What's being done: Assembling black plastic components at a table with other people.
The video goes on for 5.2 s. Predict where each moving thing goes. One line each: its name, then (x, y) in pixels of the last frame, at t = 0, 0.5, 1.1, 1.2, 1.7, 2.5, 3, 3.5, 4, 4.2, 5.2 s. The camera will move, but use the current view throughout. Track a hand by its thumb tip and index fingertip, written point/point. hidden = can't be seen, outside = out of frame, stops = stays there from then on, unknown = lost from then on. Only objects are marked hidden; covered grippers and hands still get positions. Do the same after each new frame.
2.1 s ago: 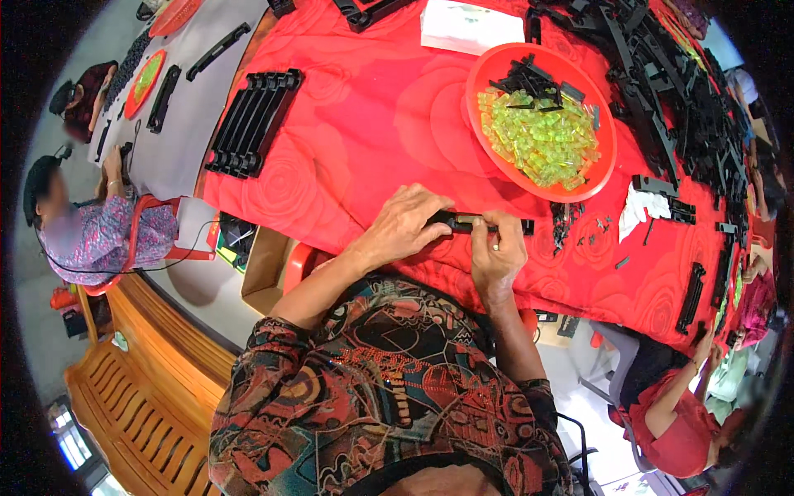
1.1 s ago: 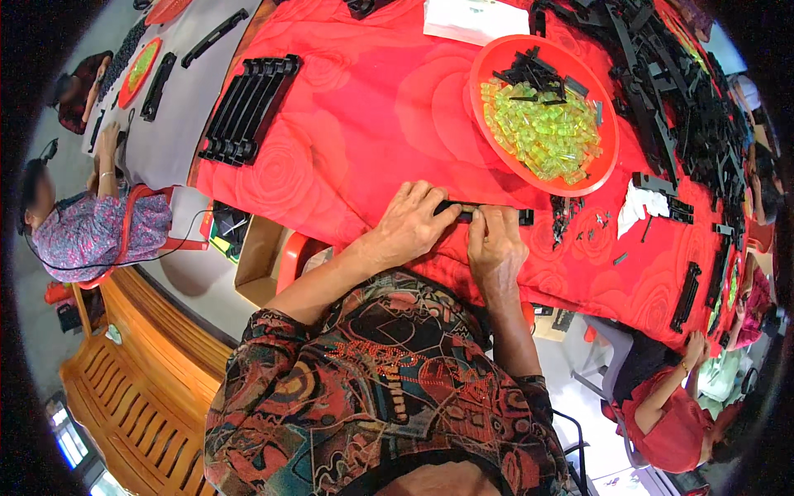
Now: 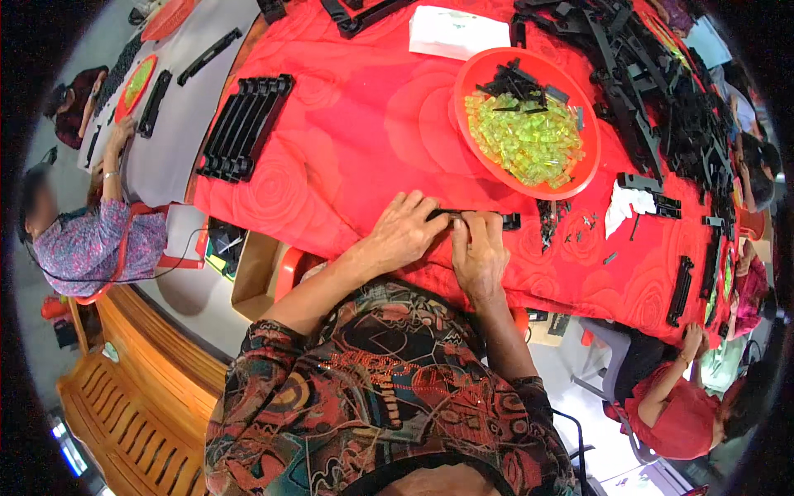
long black plastic housing: (464, 219) (458, 205) (450, 204) (450, 204) (450, 204) (450, 204) (450, 204) (454, 205) (454, 215) stops
small flat black plastic cover strip: hidden hidden hidden hidden (512, 75) (430, 242) (430, 233) (453, 221) (457, 215) (456, 215) (451, 210)
left hand: (431, 231)/(442, 218) (431, 215)/(437, 199) (493, 106)/(494, 101) (491, 106)/(494, 102) (510, 94)/(507, 88) (419, 233)/(420, 240) (419, 235)/(418, 236) (419, 225)/(422, 211) (417, 221)/(428, 212) stops
right hand: (459, 223)/(465, 216) (424, 260)/(430, 253) (417, 249)/(426, 250) (418, 248)/(427, 248) (415, 249)/(425, 249) (435, 245)/(441, 231) (444, 234)/(449, 234) (469, 223)/(471, 227) (477, 216)/(479, 224) (476, 217)/(481, 225) (470, 213)/(476, 223)

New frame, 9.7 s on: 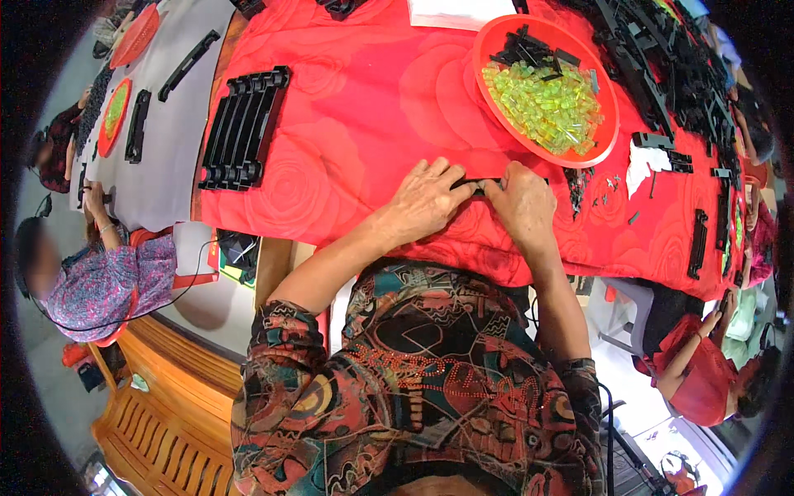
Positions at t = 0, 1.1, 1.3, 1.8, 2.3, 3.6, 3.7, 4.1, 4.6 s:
long black plastic housing: (484, 187) (479, 189) (479, 192) (479, 188) (479, 192) (495, 185) (494, 185) (498, 187) (499, 193)
small flat black plastic cover strip: (479, 185) (476, 187) (476, 190) (477, 186) hidden (495, 183) (494, 183) (496, 185) (497, 191)
thin metal hand tool: hidden (485, 181) (481, 183) (481, 180) hidden (548, 184) (547, 183) (529, 185) (533, 192)
left hand: (452, 202)/(471, 186) (460, 205)/(468, 190) (461, 207)/(465, 195) (464, 203)/(462, 198) (462, 206)/(466, 197) (461, 202)/(478, 185) (461, 201)/(478, 185) (468, 201)/(474, 191) (468, 209)/(477, 195)
right hand: (490, 183)/(509, 185) (517, 154)/(489, 158) (521, 154)/(489, 162) (524, 145)/(493, 156) (506, 165)/(480, 172) (578, 179)/(553, 177) (578, 179)/(553, 176) (579, 171)/(556, 162) (590, 178)/(561, 175)

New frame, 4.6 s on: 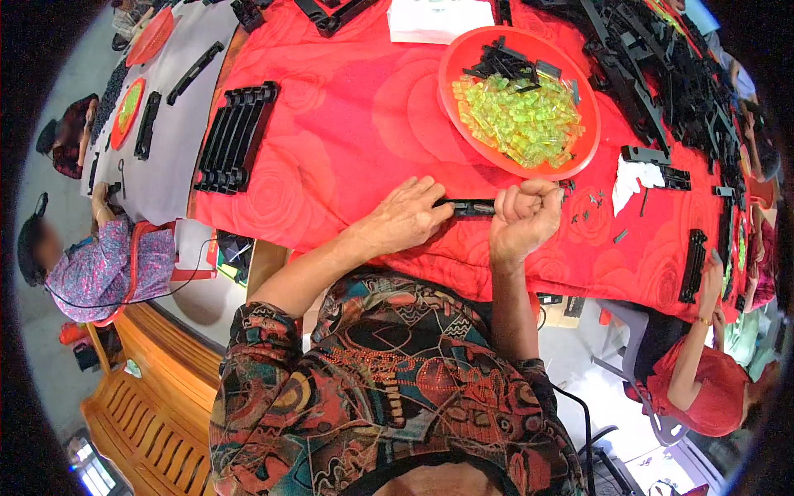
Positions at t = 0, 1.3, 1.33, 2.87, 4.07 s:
thin metal hand tool: (498, 205) (486, 206) (486, 206) (483, 208) (479, 206)
right hand: (559, 190)/(527, 187) (545, 175)/(516, 177) (547, 176)/(517, 178) (535, 171)/(508, 177) (527, 163)/(500, 172)

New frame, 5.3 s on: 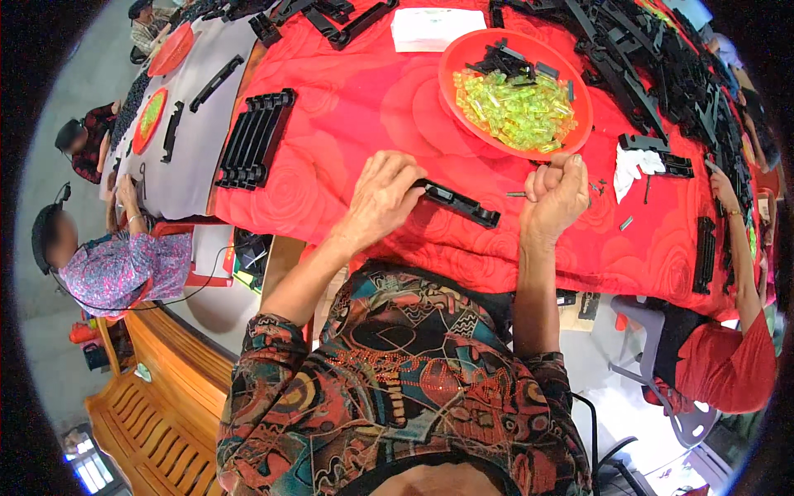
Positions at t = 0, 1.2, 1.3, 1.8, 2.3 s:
long black plastic housing: (445, 198) (445, 217) (446, 218) (439, 222) (440, 213)
thin metal hand tool: (524, 195) (514, 201) (503, 203) (478, 219) (474, 211)
left hand: (416, 192)/(421, 176) (418, 230)/(416, 220) (421, 230)/(425, 217) (432, 234)/(441, 224) (433, 224)/(442, 213)
right hand: (580, 157)/(557, 161) (575, 162)/(553, 160) (564, 165)/(543, 161) (532, 185)/(515, 179) (527, 182)/(511, 176)

